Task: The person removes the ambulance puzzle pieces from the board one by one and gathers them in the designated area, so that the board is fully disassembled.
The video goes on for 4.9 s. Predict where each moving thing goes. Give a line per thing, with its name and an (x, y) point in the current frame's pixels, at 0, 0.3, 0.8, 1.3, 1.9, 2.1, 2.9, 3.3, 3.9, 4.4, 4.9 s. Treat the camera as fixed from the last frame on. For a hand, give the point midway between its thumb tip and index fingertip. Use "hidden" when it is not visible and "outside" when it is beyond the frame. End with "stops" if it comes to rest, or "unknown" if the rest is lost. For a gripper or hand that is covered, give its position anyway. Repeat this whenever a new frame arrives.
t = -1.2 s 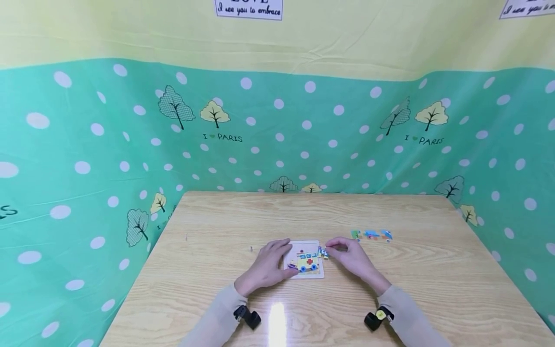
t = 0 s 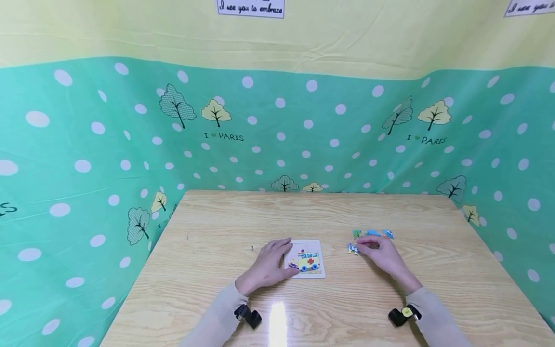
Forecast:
puzzle piece with blue windshield: (353, 249) (358, 247) (361, 247) (361, 246) (361, 246) (361, 246) hidden hidden (364, 247) stops
right hand: (354, 246) (360, 244) (363, 245) (363, 248) (363, 246) (362, 244) (346, 245) (337, 247) (322, 249) (305, 255) (299, 261)

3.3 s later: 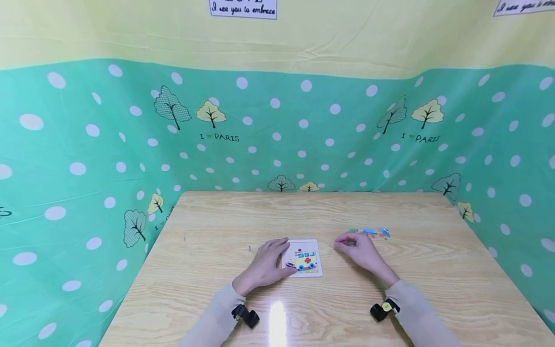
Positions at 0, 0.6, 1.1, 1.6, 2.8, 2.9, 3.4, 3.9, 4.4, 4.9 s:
yellow puzzle piece with red siren: (300, 255) (300, 255) (300, 255) (300, 255) (301, 255) (301, 255) (301, 255) (303, 253) (312, 253) (325, 251)
right hand: (334, 245) (319, 248) (302, 254) (295, 260) (299, 251) (300, 251) (299, 251) (302, 248) (313, 246) (324, 245)

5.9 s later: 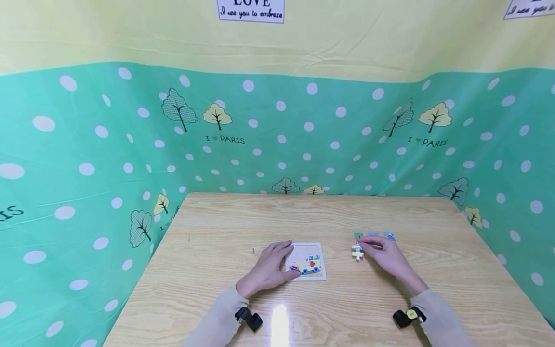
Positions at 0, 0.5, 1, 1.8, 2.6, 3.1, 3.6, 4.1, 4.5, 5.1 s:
yellow puzzle piece with red siren: (357, 252) (373, 250) (380, 251) stops
right hand: (357, 244) (375, 244) (381, 245) (381, 251) (373, 245) (356, 247) (342, 251) (328, 254) (315, 258) (307, 263)

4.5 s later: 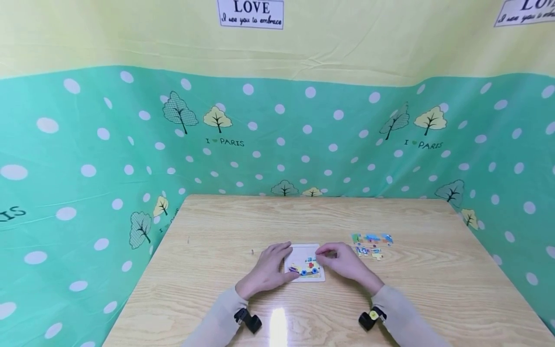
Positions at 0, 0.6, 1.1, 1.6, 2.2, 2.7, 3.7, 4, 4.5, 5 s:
puzzle piece with red cross: (313, 262) (313, 260) (313, 259) (313, 259) (312, 258) (316, 257) (335, 252) (345, 250) (361, 248) (374, 249)
right hand: (313, 258) (306, 264) (306, 264) (306, 264) (305, 263) (309, 262) (331, 256) (341, 253) (357, 251) (371, 251)

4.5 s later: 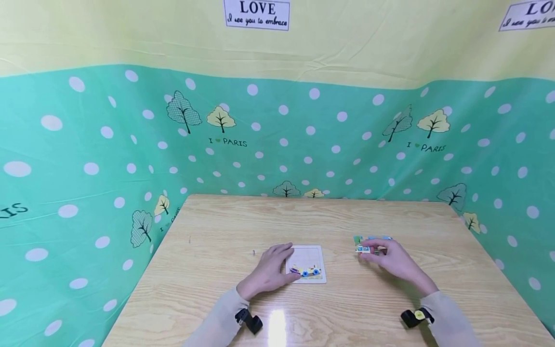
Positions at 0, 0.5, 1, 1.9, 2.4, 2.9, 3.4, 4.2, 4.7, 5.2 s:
puzzle piece with red cross: (363, 250) (376, 251) (385, 254) (392, 256) (394, 256) (393, 256) hidden hidden (394, 256) (394, 256)
right hand: (359, 253) (373, 253) (382, 257) (391, 256) (394, 255) (394, 255) (382, 251) (351, 254) (336, 258) (321, 261)

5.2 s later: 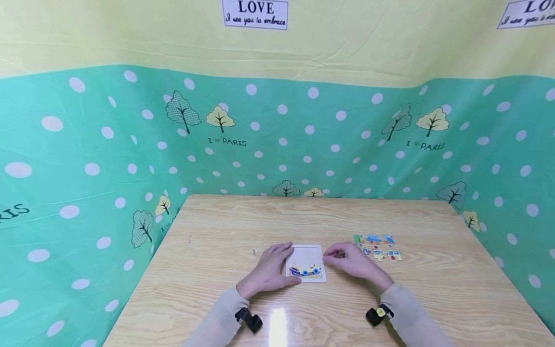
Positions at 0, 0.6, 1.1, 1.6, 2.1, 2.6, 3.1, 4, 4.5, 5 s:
puzzle piece with dark blue bumper: (296, 272) (296, 272) (295, 271) (296, 270) (295, 269) (296, 269) (295, 268) (302, 266) (311, 267) (322, 268)
right hand: (321, 260) (302, 267) (292, 272) (291, 273) (291, 273) (290, 273) (290, 272) (297, 263) (306, 262) (318, 263)

